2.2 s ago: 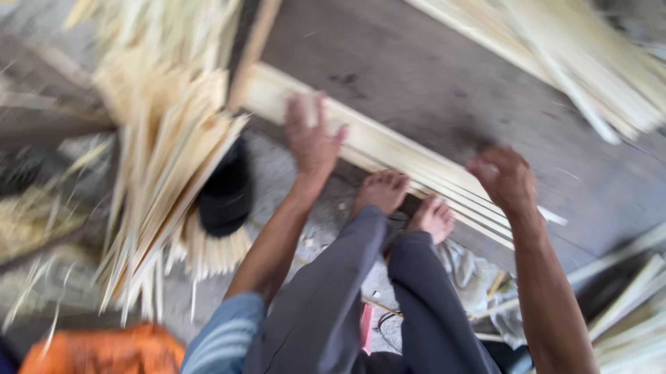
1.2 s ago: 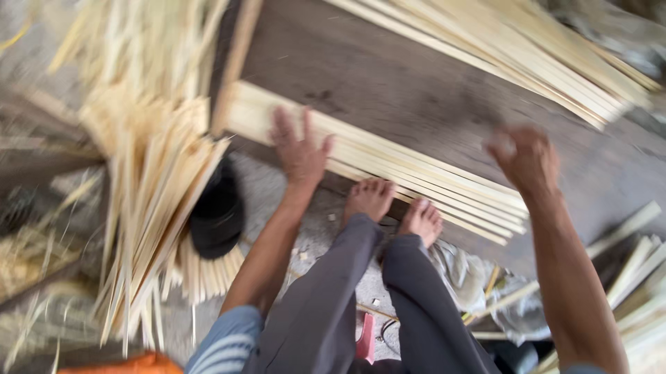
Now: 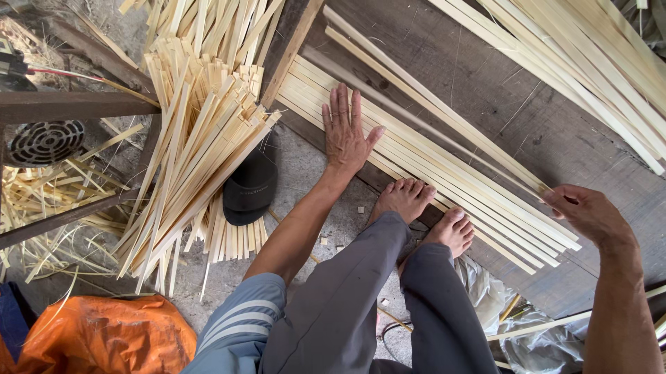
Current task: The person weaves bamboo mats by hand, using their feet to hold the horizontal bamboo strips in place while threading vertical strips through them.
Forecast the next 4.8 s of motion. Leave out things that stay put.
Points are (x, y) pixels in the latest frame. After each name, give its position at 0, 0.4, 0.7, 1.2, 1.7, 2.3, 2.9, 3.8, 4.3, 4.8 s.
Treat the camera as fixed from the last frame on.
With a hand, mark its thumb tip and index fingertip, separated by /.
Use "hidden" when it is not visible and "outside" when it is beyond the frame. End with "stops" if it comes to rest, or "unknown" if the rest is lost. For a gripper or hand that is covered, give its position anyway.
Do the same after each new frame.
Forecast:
thin bamboo strip: (432, 130) (434, 147) (434, 147) (434, 147) (434, 147) hidden hidden hidden hidden hidden
thin bamboo strip: (453, 125) (448, 124) (464, 127) (441, 133) (437, 138) (437, 138) hidden hidden hidden hidden
thin bamboo strip: (453, 114) (453, 114) (467, 127) (456, 129) (467, 132) (441, 130) (441, 130) hidden hidden hidden
thin bamboo strip: hidden hidden hidden hidden hidden hidden (532, 91) (482, 95) (442, 127) (442, 127)
thin bamboo strip: hidden hidden hidden hidden hidden hidden (501, 83) (501, 83) (491, 75) (457, 121)
left hand: (384, 127)/(354, 91) (388, 128)/(366, 91) (386, 126)/(365, 90) (391, 125)/(367, 87) (390, 124)/(363, 86) (387, 118)/(363, 82) (387, 115)/(365, 80) (383, 113)/(365, 79) (391, 114)/(377, 79) (387, 105)/(371, 71)
right hand: (540, 195)/(547, 205) (532, 184)/(544, 192) (538, 188)/(543, 187) (516, 177)/(530, 184) (532, 179)/(534, 179) (495, 165)/(501, 155) (578, 135)/(578, 140) (563, 152)/(563, 160) (552, 144)/(573, 137) (533, 170)/(543, 175)

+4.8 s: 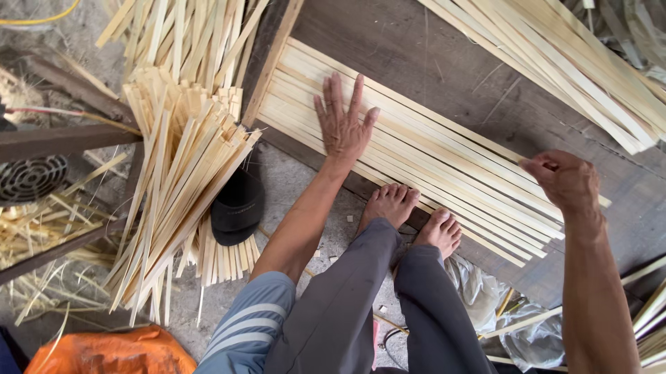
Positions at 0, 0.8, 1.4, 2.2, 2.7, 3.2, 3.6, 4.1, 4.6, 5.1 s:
thin bamboo strip: hidden (458, 92) (459, 105) (463, 109) (468, 108) (472, 113) (486, 112) (486, 112) (486, 112) hidden
thin bamboo strip: hidden hidden hidden hidden hidden hidden hidden hidden (502, 41) (484, 73)
left hand: (378, 109)/(359, 76) (373, 102)/(354, 68) (382, 96)/(365, 62) (375, 94)/(365, 60) (371, 90)/(354, 62) (363, 83)/(346, 53) (358, 82)/(343, 50) (371, 89)/(350, 51) (372, 107)/(349, 68) (385, 102)/(368, 66)
right hand: (526, 163)/(536, 168) (558, 154)/(565, 166) (524, 155)/(535, 152) (528, 141)/(530, 141) (493, 146)/(530, 128) (475, 148)/(518, 131) (477, 147)/(519, 128) (477, 146)/(515, 128) (562, 98)/(574, 84) (560, 131)/(560, 134)

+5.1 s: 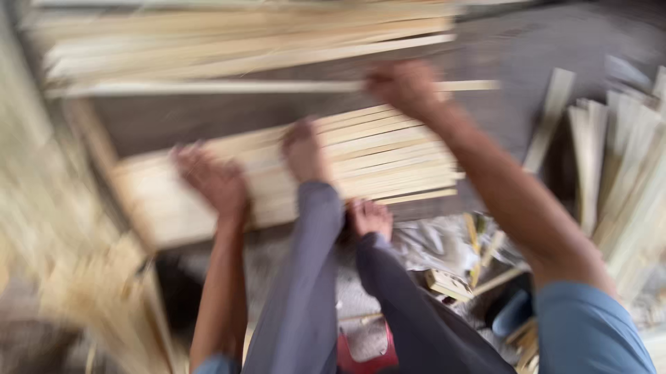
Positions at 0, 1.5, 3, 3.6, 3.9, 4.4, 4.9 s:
thin bamboo strip: (276, 87) (309, 115) (328, 211) (326, 212) (271, 115) (552, 151) (495, 172)
left hand: (230, 160)/(194, 146) (246, 148)/(208, 133) (307, 163)/(317, 153) (268, 171)/(280, 163) (303, 236)/(308, 190) (358, 232)/(363, 208) (349, 213)/(343, 198)
right hand: (368, 83)/(375, 82) (368, 100)/(380, 101) (408, 214)/(409, 209) (401, 231)/(400, 212) (441, 192)/(449, 185) (486, 170)/(469, 170) (553, 177)/(511, 182)

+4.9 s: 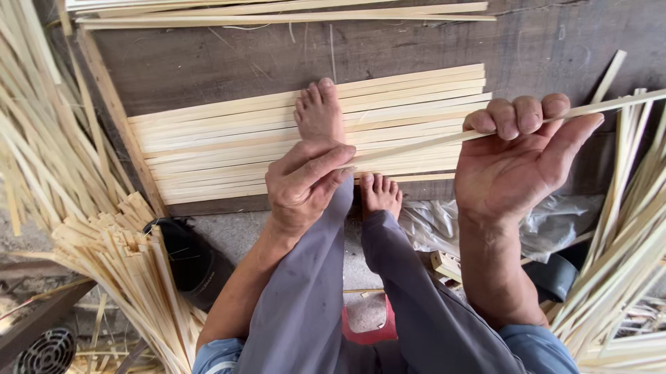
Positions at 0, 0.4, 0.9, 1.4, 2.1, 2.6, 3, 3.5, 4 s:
thin bamboo strip: (520, 121) (413, 116) (328, 87) (314, 109) stops
thin bamboo strip: hidden hidden hidden (280, 18) (390, 142) (351, 154) (309, 185) (362, 185) (355, 181)
left hand: (354, 166)/(348, 149) (273, 148)/(274, 140) (213, 116)/(180, 97) (256, 111)/(215, 91) (191, 159)/(181, 117) (193, 159)/(188, 138) (278, 145)/(281, 138) (333, 129)/(339, 129) (255, 138)/(269, 140)
right hand: (591, 134)/(540, 139) (555, 100)/(536, 107) (462, 57)/(461, 56) (436, 19)/(447, 5) (541, 141)/(548, 144) (534, 166)/(550, 156) (554, 164)/(561, 150) (610, 180)/(604, 153) (569, 149)/(553, 140)

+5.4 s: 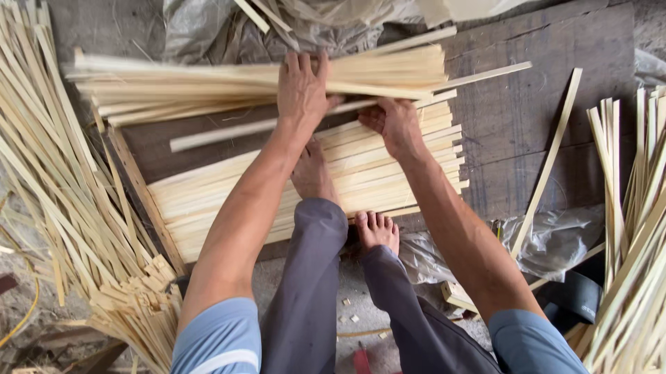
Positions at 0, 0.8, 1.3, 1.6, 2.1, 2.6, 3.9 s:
bundle of long bamboo strips: (271, 81) (264, 88) (91, 41) (204, 91) (251, 75) stops
thin bamboo strip: (352, 106) (420, 117) (555, 126) (537, 136) (364, 109) (465, 65) (329, 85)
thin bamboo strip: (275, 101) (275, 101) (275, 101) (275, 101) (253, 120) (111, 130) hidden
left hand: (341, 101)/(320, 46) (307, 78)/(308, 67) (296, 118)/(290, 112) (108, 62)/(113, 63) (298, 117)/(297, 114) (176, 119)/(184, 125) (273, 146)/(237, 136)
right hand: (380, 95)/(371, 94) (436, 111)/(431, 94) (527, 110)/(514, 97) (568, 105)/(548, 97) (415, 124)/(414, 122) (491, 123)/(473, 140) (339, 87)/(345, 86)

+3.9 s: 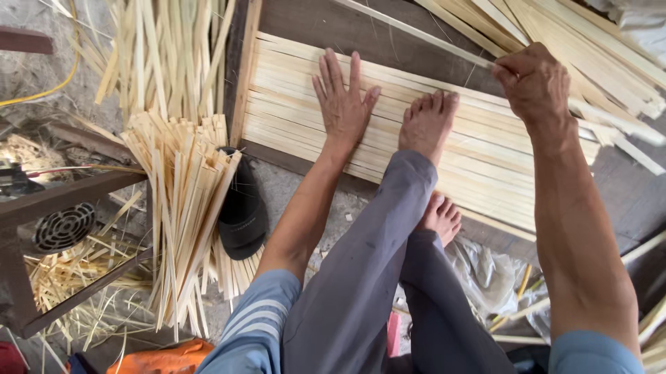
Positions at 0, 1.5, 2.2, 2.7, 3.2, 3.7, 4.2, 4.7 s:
thin bamboo strip: hidden hidden (478, 61) (446, 61) (446, 61) hidden hidden hidden
thin bamboo strip: hidden hidden hidden hidden (475, 53) (448, 55) (455, 67) (455, 67)
thin bamboo strip: hidden hidden hidden hidden hidden hidden (484, 21) (473, 53)
left hand: (380, 88)/(353, 55) (394, 81)/(370, 43) (400, 78)/(375, 38) (398, 72)/(373, 35) (399, 70)/(369, 30) (402, 73)/(376, 30) (397, 80)/(369, 44) (399, 85)/(375, 46)
right hand: (495, 74)/(501, 77) (528, 87)/(542, 86) (524, 77)/(542, 77) (546, 62)/(556, 57) (525, 65)/(534, 67) (490, 66)/(501, 62) (534, 58)/(547, 52) (553, 67)/(557, 70)

